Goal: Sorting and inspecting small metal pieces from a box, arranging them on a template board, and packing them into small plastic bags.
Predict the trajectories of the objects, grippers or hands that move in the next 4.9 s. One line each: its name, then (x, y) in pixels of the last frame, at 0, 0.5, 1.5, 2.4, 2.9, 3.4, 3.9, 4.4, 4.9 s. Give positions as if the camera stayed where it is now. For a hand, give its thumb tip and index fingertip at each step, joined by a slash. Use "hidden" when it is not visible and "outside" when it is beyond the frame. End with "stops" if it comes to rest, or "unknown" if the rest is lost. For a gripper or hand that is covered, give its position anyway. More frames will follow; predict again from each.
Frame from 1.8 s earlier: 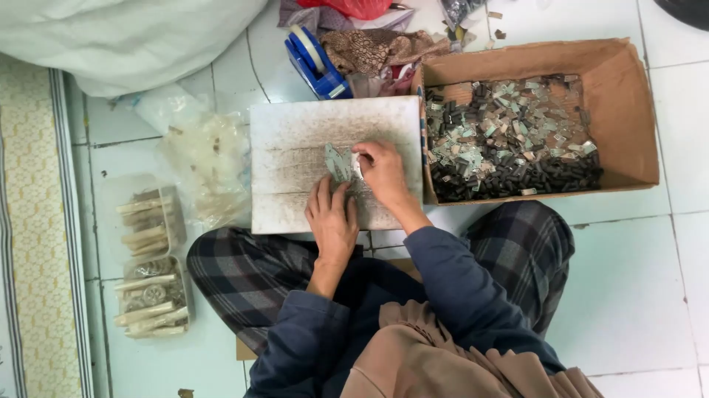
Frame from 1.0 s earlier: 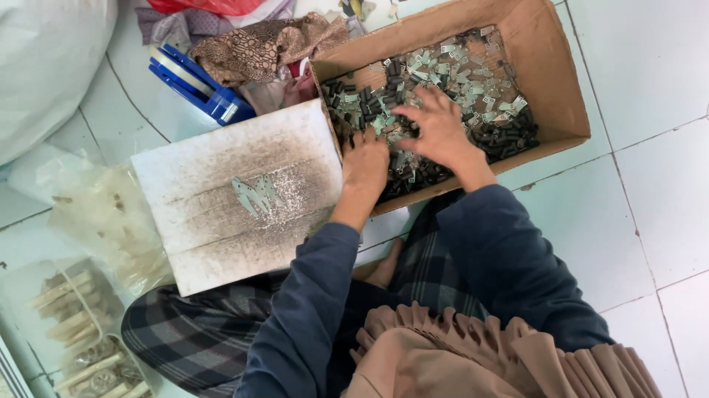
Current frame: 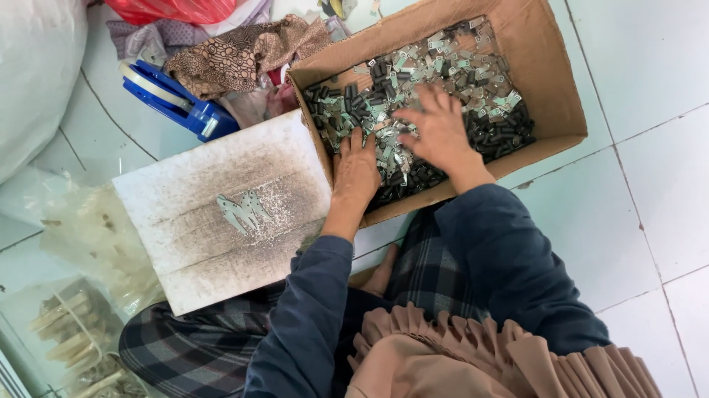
flat pointed metal blade: hidden hidden (361, 155) (291, 219) (275, 213) stops
flat pointed metal blade: hidden hidden hidden hidden hidden hidden (370, 193) (251, 288) (247, 277)
left hand: (369, 166)/(370, 137) (362, 161)/(361, 137) (359, 162)/(351, 139) (270, 235)/(254, 222) (390, 156)/(392, 140) (388, 165)/(383, 141) (365, 203)/(369, 194) (250, 311)/(242, 301) (270, 286)/(265, 275)
right hand: (401, 138)/(398, 115) (390, 137)/(388, 127) (374, 179)/(376, 173) (285, 237)/(285, 230) (421, 126)/(417, 117) (404, 151)/(405, 150) (380, 194)/(380, 184) (244, 278)/(243, 270) (285, 233)/(276, 232)

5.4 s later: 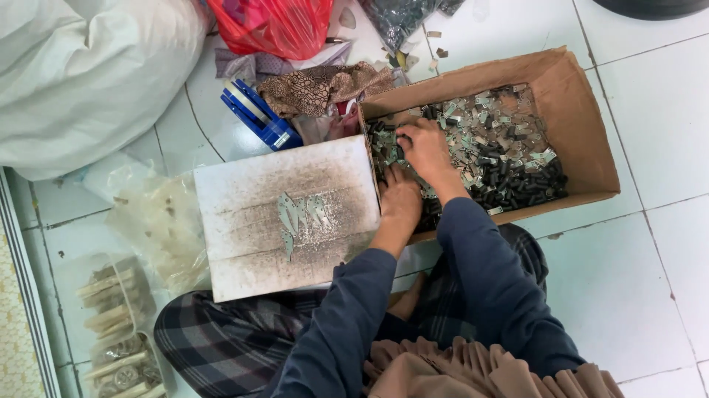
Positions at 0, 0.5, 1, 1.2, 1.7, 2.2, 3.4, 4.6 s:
flat pointed metal blade: hidden hidden (430, 153) (422, 156) (340, 223) (295, 248) (292, 237) (292, 237)
flat pointed metal blade: hidden hidden hidden hidden hidden hidden (384, 151) (299, 239)
left hand: (411, 189)/(403, 176) (410, 186)/(407, 170) (420, 190)/(426, 178) (419, 189)/(427, 178) (313, 251)/(320, 236) (278, 261)/(281, 251) (406, 207)/(406, 202) (298, 262)/(293, 251)
right hand: (400, 141)/(399, 133) (393, 145)/(398, 142) (425, 146)/(429, 142) (424, 152)/(429, 147) (343, 221)/(342, 205) (295, 240)/(291, 221) (390, 155)/(392, 149) (304, 234)/(294, 226)

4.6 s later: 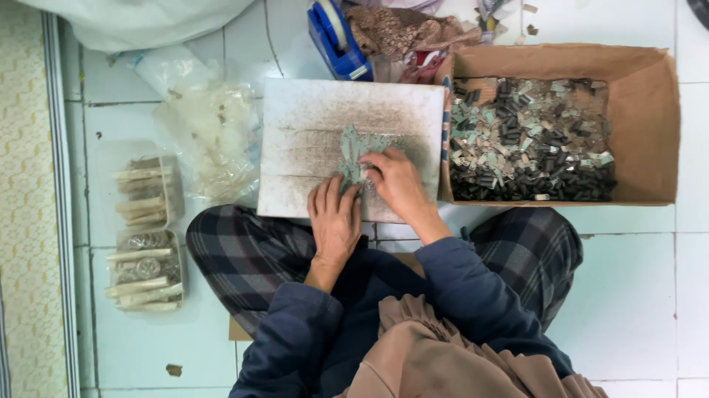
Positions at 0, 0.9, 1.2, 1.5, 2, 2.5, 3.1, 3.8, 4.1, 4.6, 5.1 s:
flat pointed metal blade: hidden hidden hidden hidden (487, 144) (499, 145) (378, 176) (376, 182) stops
left hand: (359, 196)/(359, 183) (463, 176)/(466, 161) (461, 173)/(467, 162) (461, 171)/(464, 164) (475, 151)/(477, 134) (490, 151)/(485, 146) (370, 195)/(372, 180) (480, 171)/(483, 162) (461, 163)/(457, 157) (470, 155)/(471, 153) (485, 138)/(491, 117)
right hand: (369, 171)/(361, 161) (479, 116)/(475, 103) (459, 125)/(463, 116) (468, 137)/(473, 133) (492, 150)/(490, 146) (513, 149)/(513, 136) (384, 171)/(379, 163) (495, 116)/(494, 109) (470, 109)/(468, 105) (473, 126)/(476, 124) (513, 147)/(507, 139)

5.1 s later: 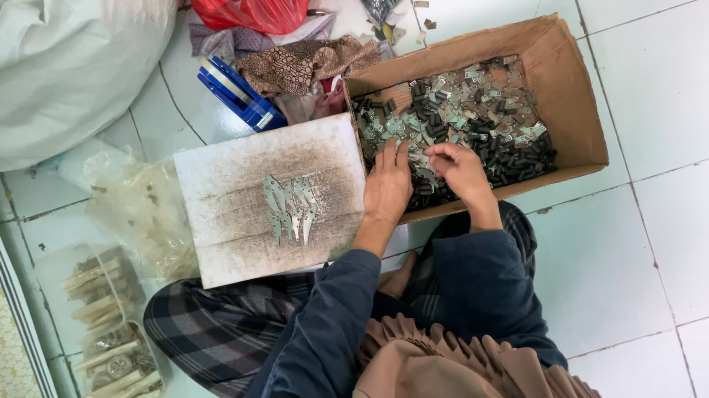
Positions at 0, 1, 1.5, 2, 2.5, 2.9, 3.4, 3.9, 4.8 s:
small clear plastic bag: hidden hidden hidden hidden hidden (181, 238) (157, 284) (209, 262) (183, 253)
flat pointed metal blade: (428, 158) (314, 241) (310, 241) stops
left hand: (403, 161)/(401, 140) (294, 264)/(294, 250) (223, 277)/(223, 264) (155, 294)/(160, 281) (153, 292)/(158, 280) (149, 291)/(156, 278) (146, 294)/(124, 280) (167, 285)/(176, 268) (208, 286)/(183, 270)
right hand: (434, 161)/(427, 154) (319, 225)/(317, 220) (255, 236)/(250, 231) (201, 252)/(181, 247) (208, 244)/(194, 229) (190, 244)/(175, 235) (143, 272)/(131, 258) (199, 249)/(179, 230) (219, 296)/(211, 296)

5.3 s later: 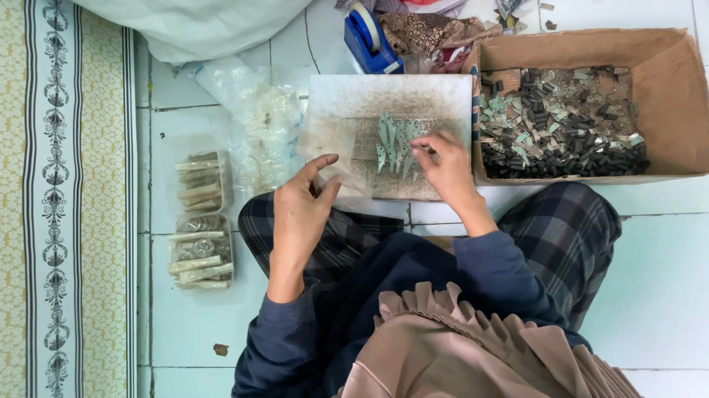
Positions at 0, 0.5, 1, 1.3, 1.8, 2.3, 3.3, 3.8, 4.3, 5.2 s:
small clear plastic bag: (330, 160) (357, 155) (357, 150) (333, 141) (338, 144) (341, 144) (342, 146) (345, 149) (330, 136) (330, 137)
left hand: (333, 179)/(331, 156) (336, 132)/(340, 128) (346, 119)/(348, 120) (304, 116)/(314, 113) (321, 126)/(323, 110) (323, 112)/(330, 103) (313, 108)/(322, 103) (323, 113)/(329, 104) (310, 107)/(314, 100) (292, 134)/(319, 122)
right hand: (415, 152)/(412, 144) (427, 167)/(428, 165) (382, 137)/(381, 134) (417, 99)/(413, 90) (418, 138)/(421, 128) (415, 144)/(427, 131) (386, 131)/(393, 123) (413, 106)/(415, 98) (391, 84)/(387, 79) (385, 132)/(396, 123)

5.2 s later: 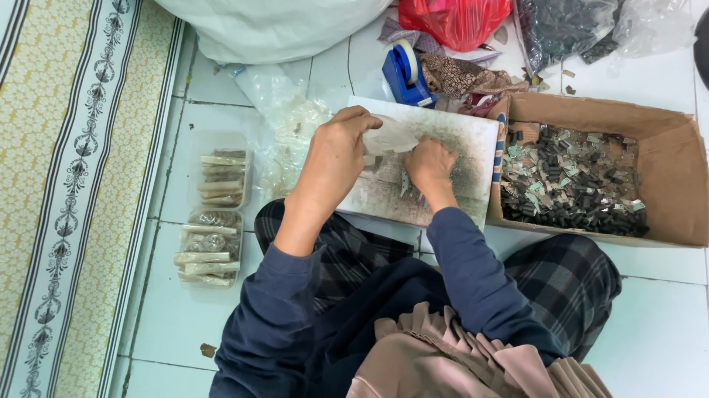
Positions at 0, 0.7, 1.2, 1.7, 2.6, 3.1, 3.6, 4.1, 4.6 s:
small clear plastic bag: (385, 138) (386, 136) (393, 126) (393, 122) (404, 112) (406, 125) (409, 139) (386, 132) (394, 141)
flat pointed metal blade: (429, 192) (429, 192) (429, 192) (429, 192) (429, 192) (432, 199) (443, 121) hidden hidden
left hand: (352, 128)/(379, 123) (358, 145)/(375, 115) (358, 137)/(373, 97) (365, 136)/(377, 93) (375, 127)/(386, 81) (383, 142)/(391, 99) (390, 152)/(399, 114) (369, 135)/(377, 96) (378, 142)/(386, 103)
right hand: (411, 153)/(422, 148) (448, 98)/(454, 77) (413, 133)/(414, 131) (400, 173)/(403, 171) (440, 155)/(448, 152) (428, 190)/(437, 188) (436, 126)/(444, 119) (432, 150)/(435, 143) (413, 120)/(404, 112)

